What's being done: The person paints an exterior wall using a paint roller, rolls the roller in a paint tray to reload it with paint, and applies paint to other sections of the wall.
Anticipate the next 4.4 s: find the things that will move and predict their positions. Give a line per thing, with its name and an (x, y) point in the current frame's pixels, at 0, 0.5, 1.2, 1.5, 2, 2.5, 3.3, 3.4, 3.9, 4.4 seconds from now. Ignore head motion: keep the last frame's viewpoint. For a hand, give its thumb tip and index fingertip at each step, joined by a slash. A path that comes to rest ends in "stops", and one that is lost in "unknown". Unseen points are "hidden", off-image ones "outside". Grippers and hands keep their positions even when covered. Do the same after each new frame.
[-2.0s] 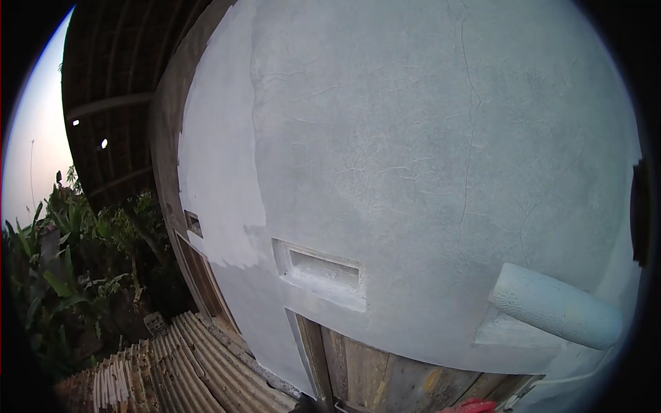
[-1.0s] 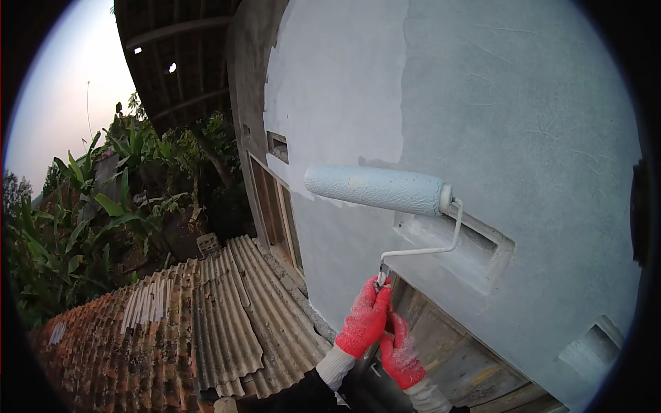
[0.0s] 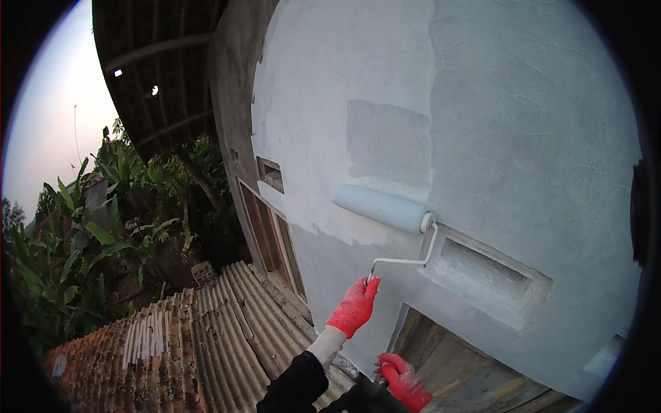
light blue paint roller: (387, 211) (384, 188) (385, 221) (389, 245) (382, 228) (387, 206) (395, 175) (392, 212) (393, 139) (386, 75)
left hand: (378, 275)/(374, 283) (373, 263)/(369, 278) (388, 293)/(386, 290) (395, 311)/(390, 307) (369, 291)/(364, 294) (370, 272)/(364, 278) (385, 249)/(379, 255) (380, 276)/(373, 278) (382, 229)/(377, 240) (382, 185)/(375, 196)
right hand: (386, 365)/(382, 358) (386, 373)/(380, 368) (383, 383)/(377, 380) (390, 385)/(386, 382) (381, 367)/(375, 364) (366, 360)/(361, 358) (354, 306)/(361, 286) (347, 317)/(355, 296) (346, 277)/(345, 266) (357, 233)/(364, 207)

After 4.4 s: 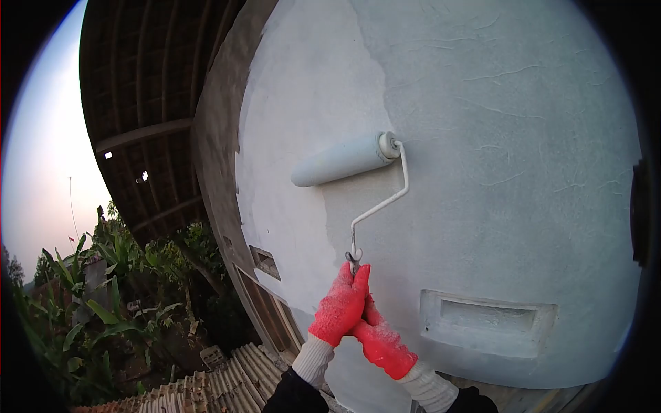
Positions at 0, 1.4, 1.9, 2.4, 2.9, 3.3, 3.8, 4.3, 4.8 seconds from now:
light blue paint roller: (351, 161) (344, 116) (337, 88) (349, 133) (356, 162) (362, 188) (333, 63) (335, 59) (344, 76)
left hand: (366, 272)/(363, 282) (359, 230)/(355, 246) (350, 196)/(346, 216) (354, 267)/(337, 248) (360, 282)/(346, 270) (363, 306)/(349, 295) (342, 187)/(335, 193) (349, 178)/(342, 188) (346, 187)/(339, 197)
right hand: (350, 321)/(354, 294) (369, 382)/(358, 361) (339, 285)/(348, 247) (343, 293)/(337, 279) (365, 337)/(355, 327) (374, 369)/(359, 362) (358, 382)/(340, 377) (387, 351)/(373, 330) (397, 369)/(378, 352)

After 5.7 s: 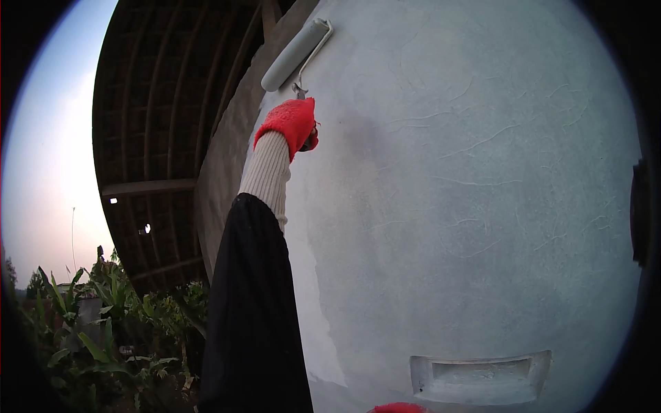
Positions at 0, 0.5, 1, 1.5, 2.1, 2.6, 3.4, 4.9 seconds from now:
light blue paint roller: (297, 56) (298, 69) (345, 312) (336, 339) (342, 355) (340, 357) (304, 237) hidden
left hand: (312, 104)/(309, 119) (311, 134)/(308, 150) (347, 387)/(341, 391) (339, 406)/(335, 411) outside outside (310, 330)/(305, 341) unknown
right hand: outside/(372, 410) (371, 375)/(356, 364) outside outside outside outside outside unknown

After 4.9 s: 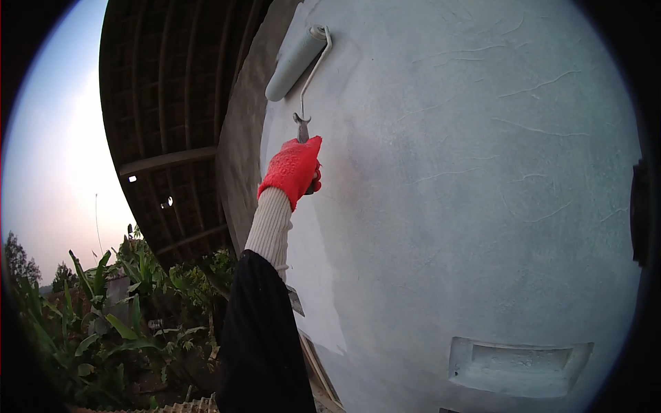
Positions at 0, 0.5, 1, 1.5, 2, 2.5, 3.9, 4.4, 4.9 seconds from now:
light blue paint roller: hidden hidden (335, 239) (338, 283) (333, 282) (357, 369) (328, 267) (316, 234) (308, 210)

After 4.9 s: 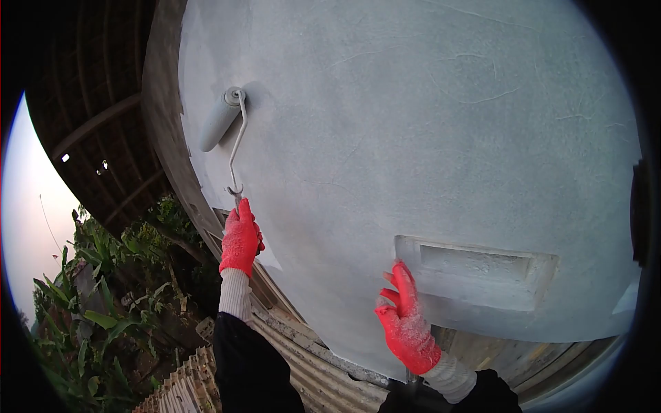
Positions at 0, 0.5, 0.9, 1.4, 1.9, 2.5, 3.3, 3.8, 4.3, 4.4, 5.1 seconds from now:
light blue paint roller: (223, 120) (212, 107) (213, 100) (203, 75) (184, 23) (210, 102) (189, 67) (277, 242) (279, 244) (294, 272) (292, 278)
left hand: (247, 201)/(254, 221) (227, 193)/(232, 212) (215, 184)/(218, 204) (214, 149)/(218, 170) (196, 77)/(201, 98) (230, 179)/(234, 196) (211, 133)/(213, 153) (283, 300)/(283, 306) (291, 306)/(292, 314) (298, 323)/(298, 330) (301, 327)/(302, 333)
right hand: (376, 306)/(386, 271) (413, 278)/(424, 250) (419, 278)/(423, 252) (424, 275)/(423, 252) (426, 269)/(423, 255) (423, 269)/(420, 253) (421, 271)/(420, 254) (431, 280)/(423, 253) (433, 279)/(424, 252) (432, 280)/(424, 251) (440, 272)/(436, 246)

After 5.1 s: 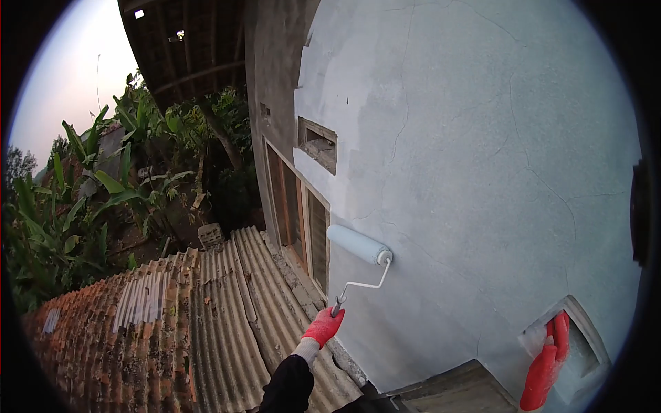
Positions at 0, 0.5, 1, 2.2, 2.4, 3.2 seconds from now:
light blue paint roller: (360, 246) (351, 224) (343, 223) (330, 190) (327, 208) (311, 166)
left hand: (342, 308)/(338, 313) (337, 287)/(331, 295) (328, 283)/(324, 288) (316, 245)/(313, 251) (313, 258)/(309, 263) (314, 227)/(311, 237)
right hand: (551, 342)/(560, 314) (545, 339)/(559, 315) (545, 337)/(560, 314) (542, 329)/(557, 320) (544, 334)/(554, 318) (542, 329)/(552, 318)

